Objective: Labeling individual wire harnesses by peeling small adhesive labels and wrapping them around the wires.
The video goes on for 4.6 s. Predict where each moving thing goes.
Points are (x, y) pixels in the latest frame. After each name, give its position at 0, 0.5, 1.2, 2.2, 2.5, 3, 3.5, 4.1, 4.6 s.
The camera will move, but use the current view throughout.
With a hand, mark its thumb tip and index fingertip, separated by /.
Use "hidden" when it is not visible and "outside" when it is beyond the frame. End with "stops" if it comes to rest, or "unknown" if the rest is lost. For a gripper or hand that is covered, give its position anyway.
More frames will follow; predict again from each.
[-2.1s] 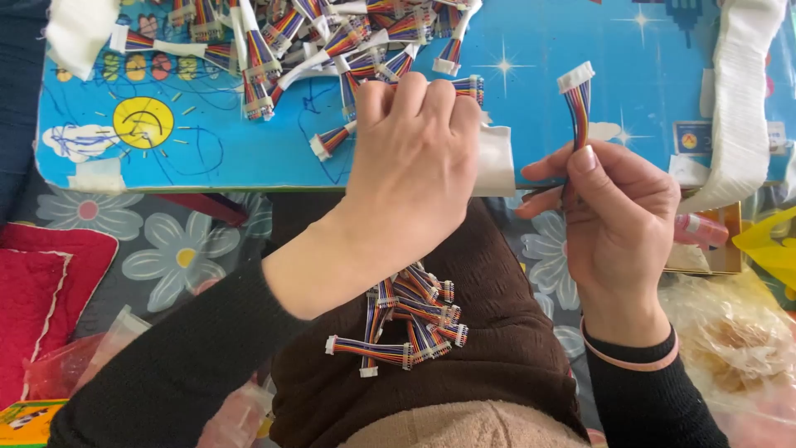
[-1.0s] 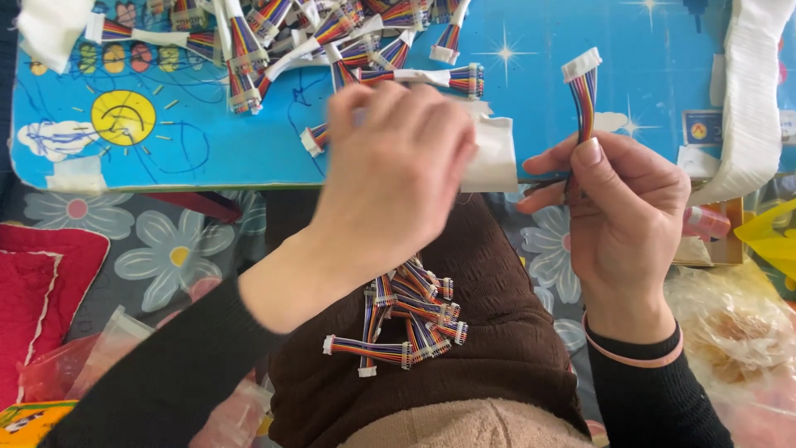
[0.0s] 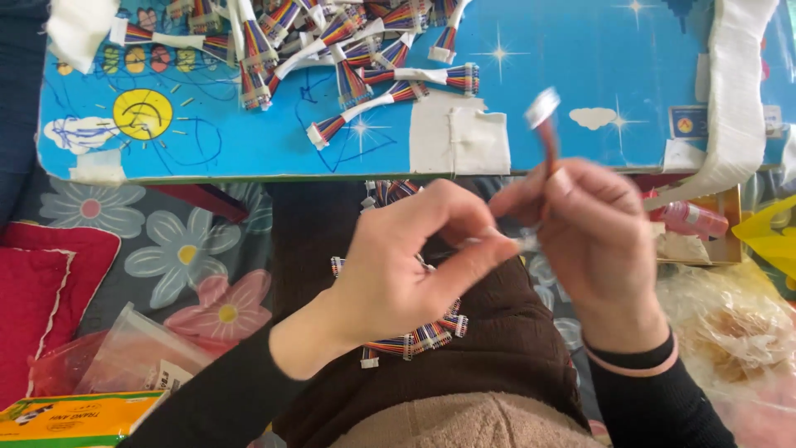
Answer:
multicolored wire harness with white connectors: (551, 159) (530, 175) (452, 208) (429, 256) (438, 264) (447, 257) (445, 263) (449, 267) (444, 272)
white adhesive label: (495, 240) (471, 236) (438, 221) (438, 244) (441, 258) (448, 250) (445, 253) (449, 260) (445, 262)
left hand: (508, 249)/(485, 242) (453, 242)/(442, 166) (459, 217)/(443, 237) (432, 272)/(428, 273) (440, 273)/(430, 279) (444, 287)/(399, 226) (409, 247)/(410, 234) (416, 263)/(429, 222) (413, 220)/(391, 250)
right hand: (546, 189)/(523, 197) (533, 197)/(519, 204) (465, 236)/(450, 218) (447, 275)/(450, 270) (444, 273)/(440, 251) (461, 267)/(453, 258) (459, 267)/(450, 261) (461, 273)/(453, 268) (464, 274)/(455, 267)

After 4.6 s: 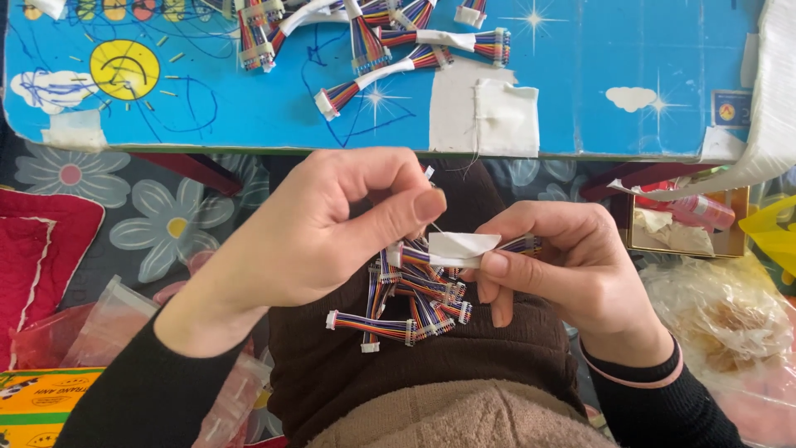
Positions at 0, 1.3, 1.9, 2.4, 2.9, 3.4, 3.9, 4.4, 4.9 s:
multicolored wire harness with white connectors: (463, 259) (470, 255) (472, 257) (472, 248) (460, 254) (471, 250) (485, 259) stops
white adhesive label: (463, 248) (473, 245) (474, 245) (475, 243) (459, 253) (471, 250) (485, 259) stops
left hand: (440, 202)/(413, 235) (424, 177)/(383, 192) (427, 203)/(425, 202) (469, 265)/(469, 249) (460, 260)/(449, 261) (457, 244)/(453, 252) (486, 262)/(476, 253) (500, 271)/(481, 255) (491, 264)/(474, 258)
right hand: (486, 262)/(475, 254) (498, 255)/(492, 248) (499, 258)/(492, 250) (499, 256)/(486, 239) (469, 265)/(471, 253) (487, 248)/(476, 242) (488, 267)/(493, 254) (505, 271)/(506, 261) (499, 274)/(499, 256)

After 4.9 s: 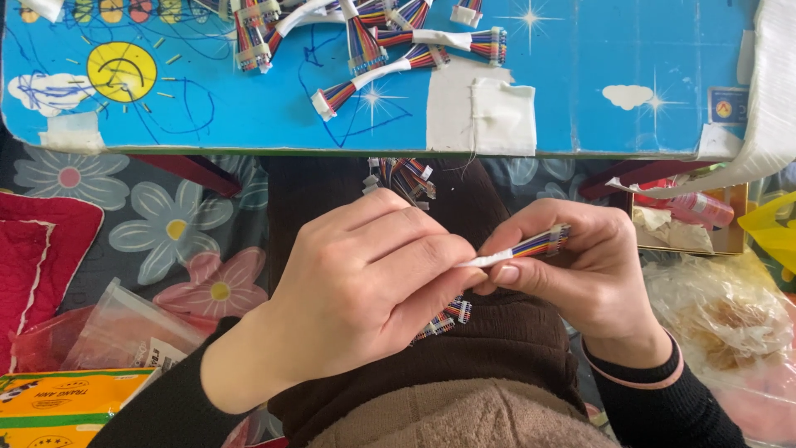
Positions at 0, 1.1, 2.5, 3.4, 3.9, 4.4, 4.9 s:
multicolored wire harness with white connectors: (483, 260) (393, 163) (305, 68) stops
multicolored wire harness with white connectors: hidden hidden (426, 246) (427, 245) (452, 266) (567, 152) (560, 149)
white adhesive label: (483, 260) (396, 161) (302, 69) stops
left hand: (481, 264)/(465, 259) (378, 170)/(381, 169) (347, 160)/(347, 150) (404, 224)/(420, 214) (454, 259)/(464, 246) (470, 101)/(459, 102) (483, 111)/(473, 119)
right hand: (491, 274)/(492, 257) (495, 253)/(485, 256) (433, 239)/(444, 248) (438, 255)/(417, 263) (459, 270)/(437, 282) (568, 159)/(544, 167) (564, 157)/(539, 161)

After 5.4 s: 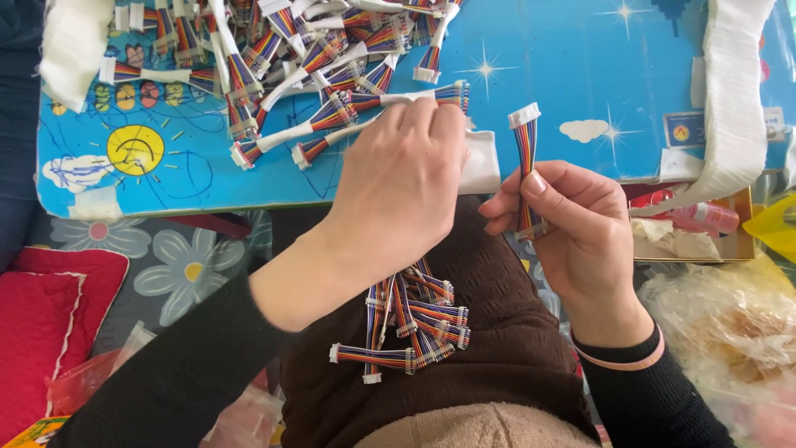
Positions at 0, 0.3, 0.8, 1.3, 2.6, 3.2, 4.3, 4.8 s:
multicolored wire harness with white connectors: (526, 172) (532, 171) (548, 173) (528, 200) (453, 212) (434, 255) (430, 266) (430, 264)
white adhesive label: (478, 162) (469, 156) (469, 209) (461, 240) (432, 217) (439, 246) (431, 266) (430, 264)
left hand: (461, 144)/(447, 141) (442, 141)/(429, 154) (487, 243)/(475, 237) (467, 235)/(440, 220) (470, 218)/(437, 227) (440, 272)/(446, 273) (433, 258)/(410, 257) (437, 282)/(427, 260)
right hand: (529, 180)/(508, 185) (535, 178)/(512, 185) (555, 183)/(535, 193) (535, 218)/(516, 223) (463, 247)/(468, 229) (455, 274)/(461, 270) (445, 262)/(435, 258) (450, 264)/(446, 269)

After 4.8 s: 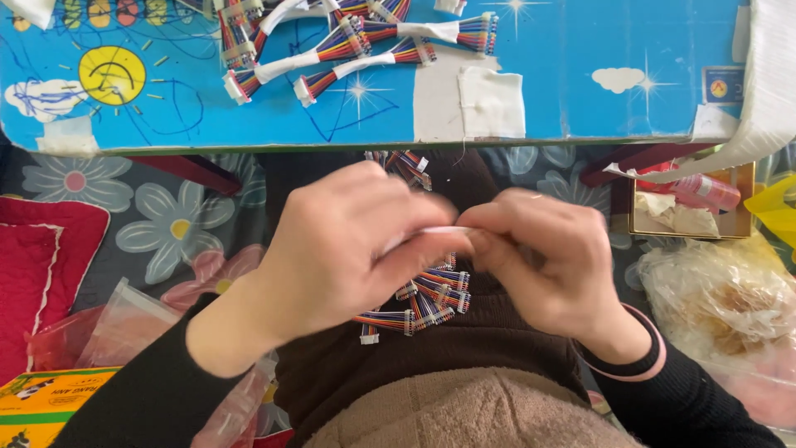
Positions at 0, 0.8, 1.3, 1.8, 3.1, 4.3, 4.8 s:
multicolored wire harness with white connectors: hidden (421, 247) (425, 254) (529, 117) (652, 48) (566, 270) (566, 239)
white adhesive label with backing: (493, 105) (493, 105) (493, 105) (493, 105) (546, 148) (523, 214) (479, 239)
left hand: (460, 250)/(447, 227) (378, 215)/(378, 178) (418, 238)/(422, 170) (446, 127)/(460, 109) (514, 128)/(520, 120) (494, 223)/(488, 219) (466, 233)/(450, 227)
right hand: (469, 232)/(462, 238) (439, 249)/(412, 252) (436, 257)/(428, 258) (539, 143)/(524, 156) (615, 58)/(626, 49) (539, 225)/(520, 223) (491, 251)/(491, 238)

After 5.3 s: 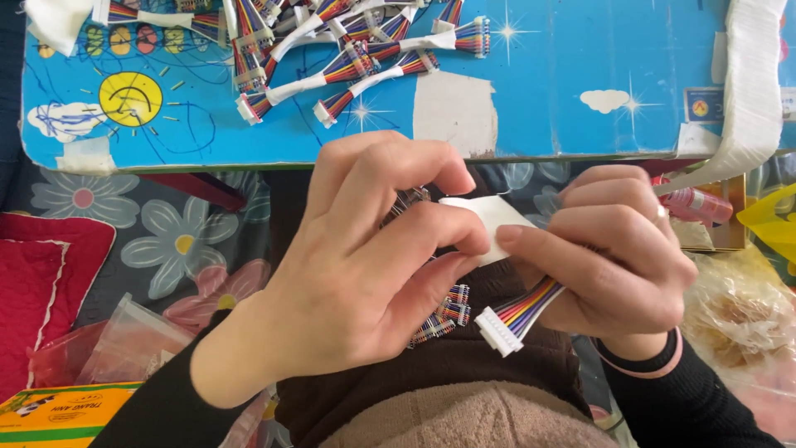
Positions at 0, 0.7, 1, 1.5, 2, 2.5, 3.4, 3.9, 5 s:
multicolored wire harness with white connectors: (553, 284) (556, 294) (550, 298) (557, 295) (550, 296) (550, 296) (552, 221) (547, 202) (562, 231)
white adhesive label with backing: (490, 227) (505, 231) (504, 245) (506, 233) (506, 232) (493, 247) (476, 206) (443, 227) (469, 189)
left hand: (477, 243)/(471, 246) (497, 240)/(477, 243) (488, 253)/(469, 259) (467, 251)/(473, 234) (489, 245)/(469, 252) (469, 260)/(458, 270) (451, 217)/(461, 212) (436, 204)/(401, 232) (464, 221)/(462, 221)
right hand: (515, 258)/(506, 230) (519, 265)/(519, 237) (513, 272)/(505, 245) (531, 255)/(521, 242) (522, 253)/(510, 242) (511, 264)/(501, 246) (510, 216)/(505, 206) (508, 222)/(484, 194) (491, 229)/(497, 224)

